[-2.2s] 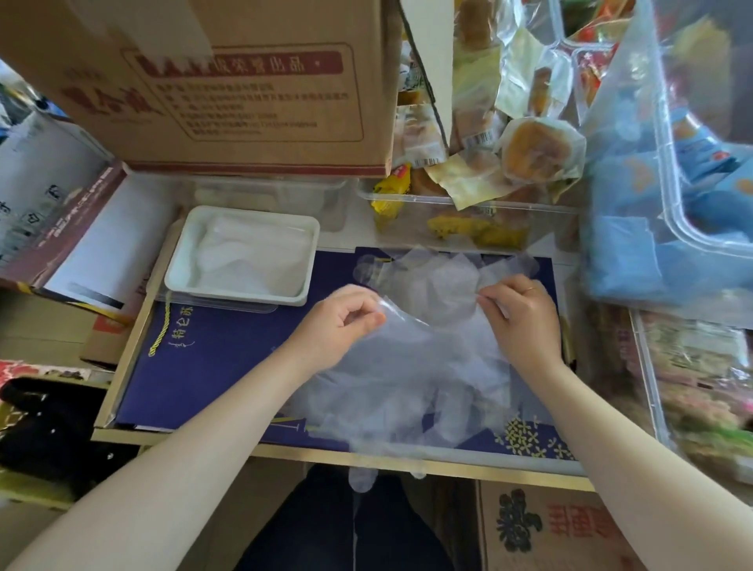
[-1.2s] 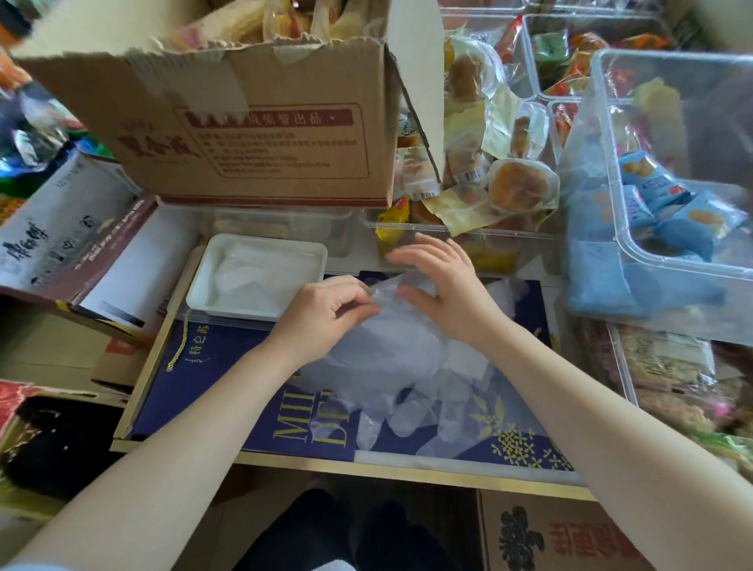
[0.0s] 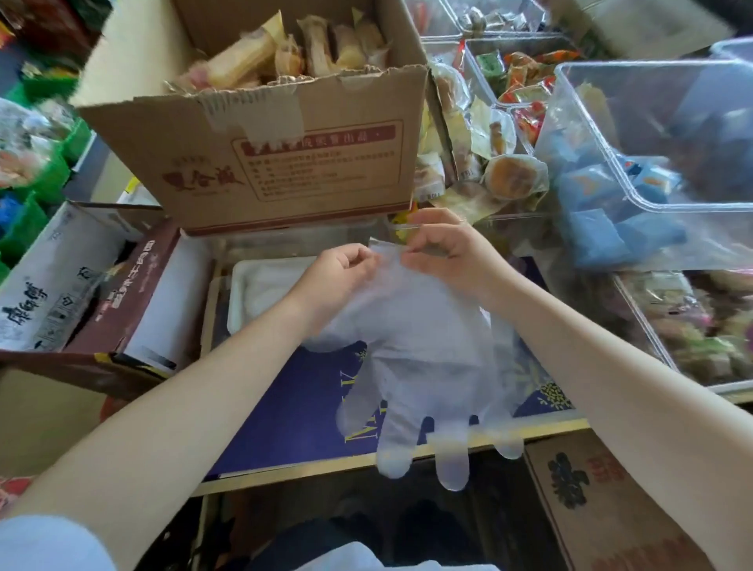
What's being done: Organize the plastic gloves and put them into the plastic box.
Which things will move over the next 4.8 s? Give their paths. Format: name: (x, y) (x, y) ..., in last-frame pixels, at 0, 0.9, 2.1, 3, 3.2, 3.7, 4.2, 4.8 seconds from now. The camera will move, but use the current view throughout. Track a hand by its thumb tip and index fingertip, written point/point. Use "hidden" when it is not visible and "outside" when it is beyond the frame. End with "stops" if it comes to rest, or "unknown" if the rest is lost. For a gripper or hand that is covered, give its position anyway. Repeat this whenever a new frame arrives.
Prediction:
stack of clear plastic gloves: (394, 341) (375, 351) (420, 366) (418, 392) (429, 386) (437, 347) (401, 336) (400, 289)
clear plastic glove: hidden hidden (482, 310) (479, 332) (486, 320) (467, 295) hidden hidden
clear plastic glove: hidden hidden hidden hidden hidden hidden (493, 335) (474, 334)
left hand: (382, 257)/(381, 272) (357, 313)/(361, 320) (406, 310)/(410, 323) (419, 344)/(420, 354) (439, 329)/(433, 341) (441, 300)/(443, 308) (394, 275)/(389, 283) (420, 236)/(421, 244)
right hand: (400, 263)/(400, 260) (396, 314)/(399, 312) (482, 323)/(487, 299) (505, 315)/(504, 314) (502, 291)/(504, 295) (501, 300)/(531, 276) (516, 310)/(525, 321) (465, 296)/(446, 313)

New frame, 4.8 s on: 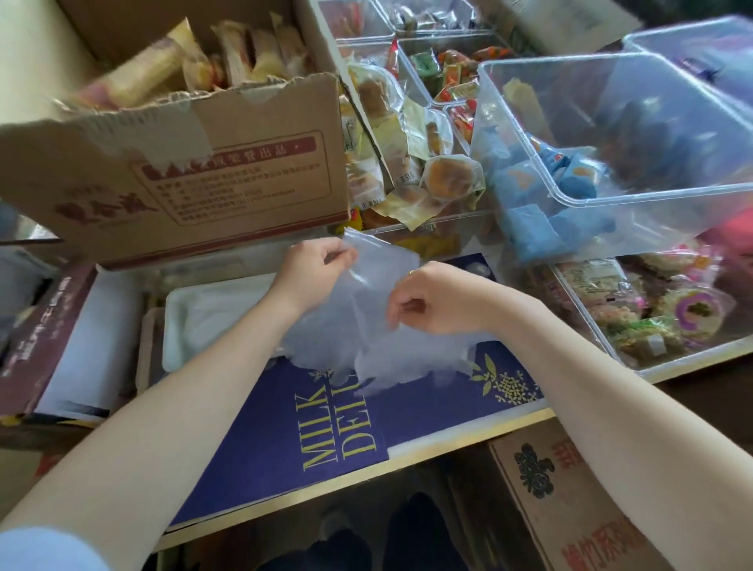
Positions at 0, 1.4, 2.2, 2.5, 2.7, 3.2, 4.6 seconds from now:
stack of clear plastic gloves: (341, 306) (337, 362) (357, 356) (396, 361) (390, 377) (351, 379) (369, 386)
left hand: (356, 249)/(359, 257) (327, 323)/(329, 329) (341, 326)/(350, 287) (303, 383)/(316, 377) (359, 353)/(357, 340) (322, 319)/(332, 332) (370, 325)/(364, 334)
right hand: (405, 309)/(388, 328) (376, 306)/(380, 308) (369, 304)/(404, 300) (385, 306)/(407, 308) (366, 330)/(380, 326) (408, 345)/(414, 353) (403, 309)/(402, 303)

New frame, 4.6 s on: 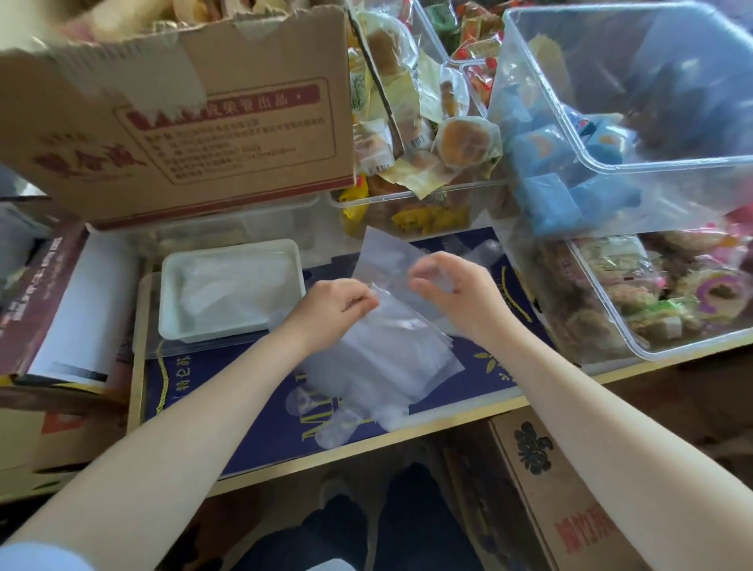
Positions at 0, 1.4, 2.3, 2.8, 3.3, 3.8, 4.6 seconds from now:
stack of clear plastic gloves: (371, 359) (344, 344) (326, 357) (378, 377) (397, 359) (389, 338) (360, 336)
left hand: (373, 297)/(367, 307) (370, 313)/(369, 285) (333, 295)/(347, 301) (345, 297)/(350, 307) (366, 296)/(374, 293) (368, 278)/(362, 276) (320, 290)/(327, 289)
right hand: (409, 281)/(408, 274) (390, 270)/(364, 278) (347, 317)/(363, 247) (387, 280)/(393, 298) (414, 286)/(416, 286) (401, 290)/(406, 292) (376, 309)/(377, 301)

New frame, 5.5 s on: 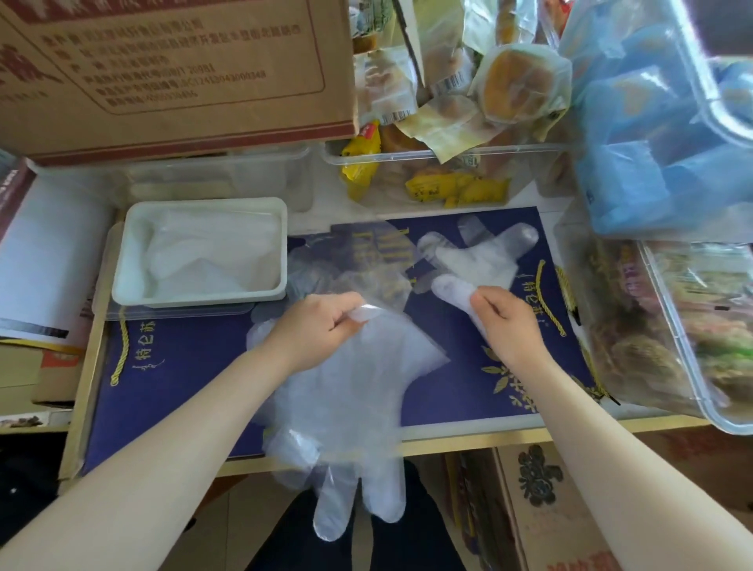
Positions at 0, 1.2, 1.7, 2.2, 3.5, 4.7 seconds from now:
stack of clear plastic gloves: (347, 400) (384, 345) (394, 348) (384, 348) (405, 289) (281, 386)
clear plastic glove: (476, 268) (495, 285) hidden hidden hidden hidden
clear plastic glove: (353, 265) (353, 265) (353, 265) (353, 265) hidden (324, 261)
left hand: (369, 311)/(359, 315) (366, 253)/(365, 268) (362, 264)/(380, 265) (374, 278)/(371, 275) (350, 239)/(371, 244) (274, 307)/(256, 324)
right hand: (474, 298)/(469, 316) (528, 296)/(491, 299) (424, 278)/(429, 300) (426, 270)/(437, 255) (484, 210)/(436, 230) (407, 228)/(409, 234)

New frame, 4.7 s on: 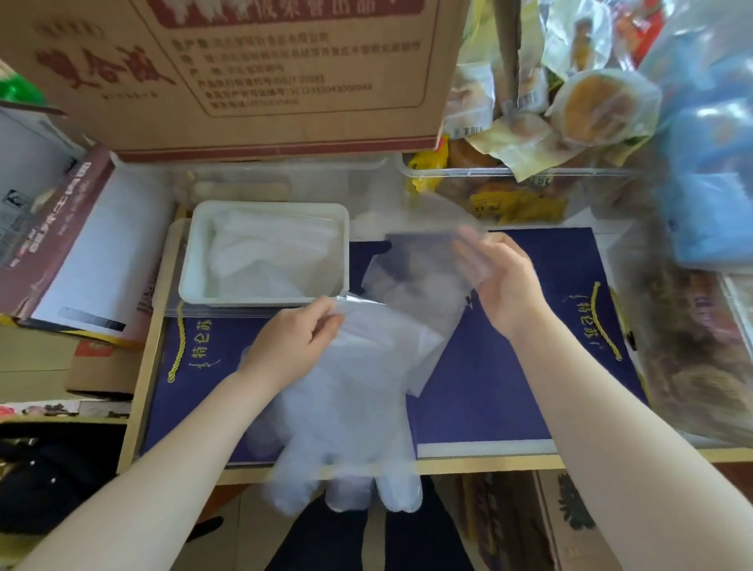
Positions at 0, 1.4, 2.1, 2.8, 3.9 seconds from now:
stack of clear plastic gloves: (347, 394) (446, 362) (418, 390) (329, 420) (428, 378)
clear plastic glove: hidden hidden (416, 281) (419, 309) (494, 266)
left hand: (339, 314)/(326, 331) (415, 292)/(401, 300) (407, 340)/(389, 319) (288, 322)/(291, 339) (434, 308)/(435, 316)
right hand: (477, 244)/(481, 250) (448, 284)/(466, 228) (413, 308)/(419, 307) (436, 322)/(473, 292) (538, 297)/(517, 294)

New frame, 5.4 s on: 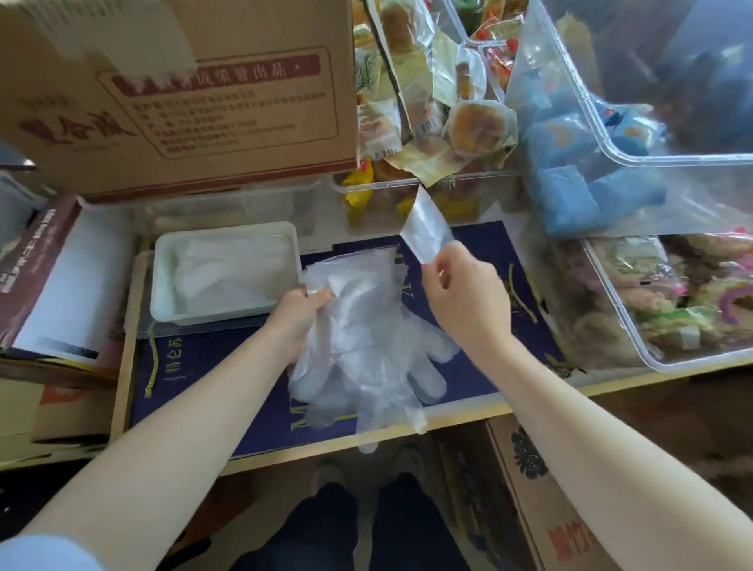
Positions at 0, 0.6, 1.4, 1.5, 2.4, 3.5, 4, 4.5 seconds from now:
stack of clear plastic gloves: (365, 341) (344, 358) (371, 345) (384, 343) (405, 327) (409, 334) (402, 332) (401, 331)
clear plastic glove: (426, 230) (388, 329) hidden hidden hidden hidden hidden hidden
left hand: (331, 286)/(336, 294) (307, 302)/(325, 315) (330, 303)/(335, 308) (338, 320)/(342, 316) (344, 287)/(352, 288) (337, 334)/(336, 340) (331, 341)/(331, 342) (320, 303)/(333, 336)
right hand: (431, 258)/(439, 273) (325, 301)/(314, 315) (349, 272)/(374, 278) (359, 266)/(381, 277) (410, 255)/(404, 230) (362, 307)/(348, 289) (373, 274)/(373, 286) (345, 279)/(342, 256)

